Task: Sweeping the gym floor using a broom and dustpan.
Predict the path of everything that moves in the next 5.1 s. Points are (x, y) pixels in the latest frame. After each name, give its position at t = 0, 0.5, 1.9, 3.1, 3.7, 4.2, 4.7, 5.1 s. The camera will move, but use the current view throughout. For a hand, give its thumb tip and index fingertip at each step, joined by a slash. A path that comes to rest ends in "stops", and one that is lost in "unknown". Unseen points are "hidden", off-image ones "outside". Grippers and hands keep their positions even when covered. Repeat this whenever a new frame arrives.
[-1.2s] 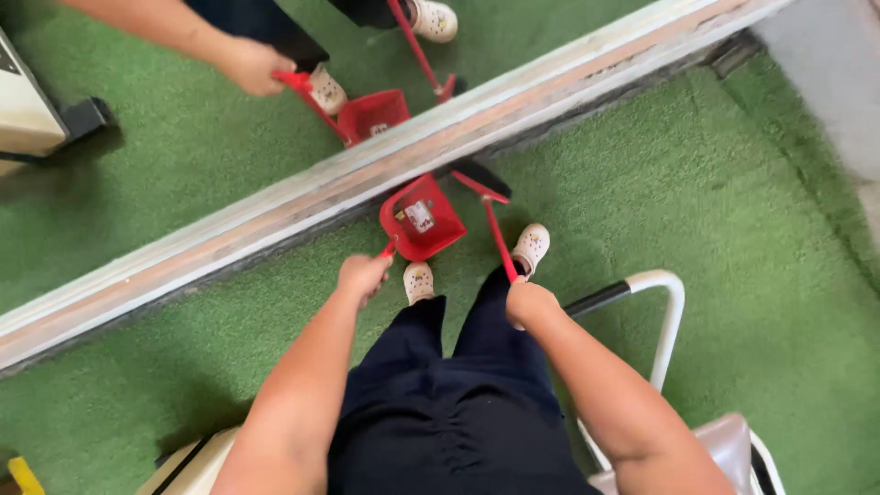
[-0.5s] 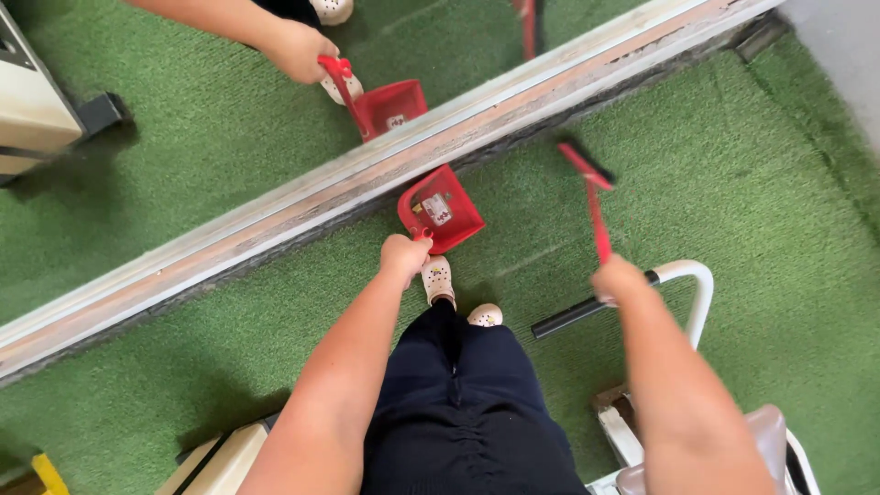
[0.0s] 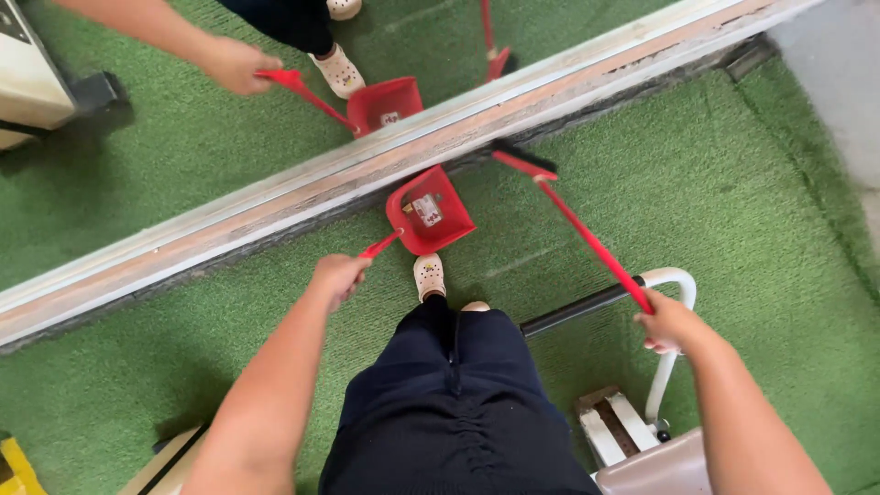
red long-handled dustpan: (425, 214) (401, 226) (402, 234) (446, 264) (427, 285) (385, 318) (376, 330) (404, 344)
red broom with black bristles: (569, 214) (547, 204) (571, 236) (692, 254) (492, 320) (555, 285) (440, 376) (549, 442)
left hand: (371, 259)/(363, 276) (384, 238)/(380, 253) (386, 255)/(382, 271) (392, 330)/(388, 344) (404, 326)/(399, 339) (349, 367)/(344, 381) (341, 364)/(331, 381) (354, 374)/(343, 387)
right hand: (631, 315)/(635, 289) (564, 279)/(572, 274) (641, 325)/(641, 304) (702, 314)/(702, 318) (550, 393)/(547, 365) (556, 353)/(557, 347) (490, 464)/(495, 430) outside

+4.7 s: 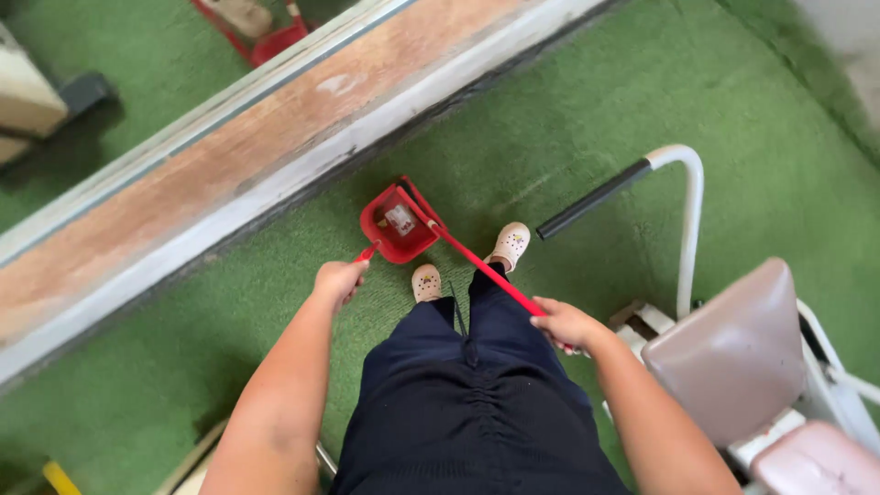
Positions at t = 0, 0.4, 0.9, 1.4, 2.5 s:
red long-handled dustpan: (396, 224) (426, 233) (462, 234) (532, 242) (530, 251)
red broom with black bristles: (467, 254) (587, 308) (680, 260) (691, 222) (625, 275)
left hand: (367, 263)/(360, 280) (381, 269)/(373, 283) (416, 275)/(410, 287) (509, 295)/(505, 305) (519, 297)/(514, 309)
right hand: (533, 323)/(531, 298) (611, 405)/(624, 378) (685, 350)/(684, 348) (682, 280)/(684, 279) (624, 341)/(622, 339)

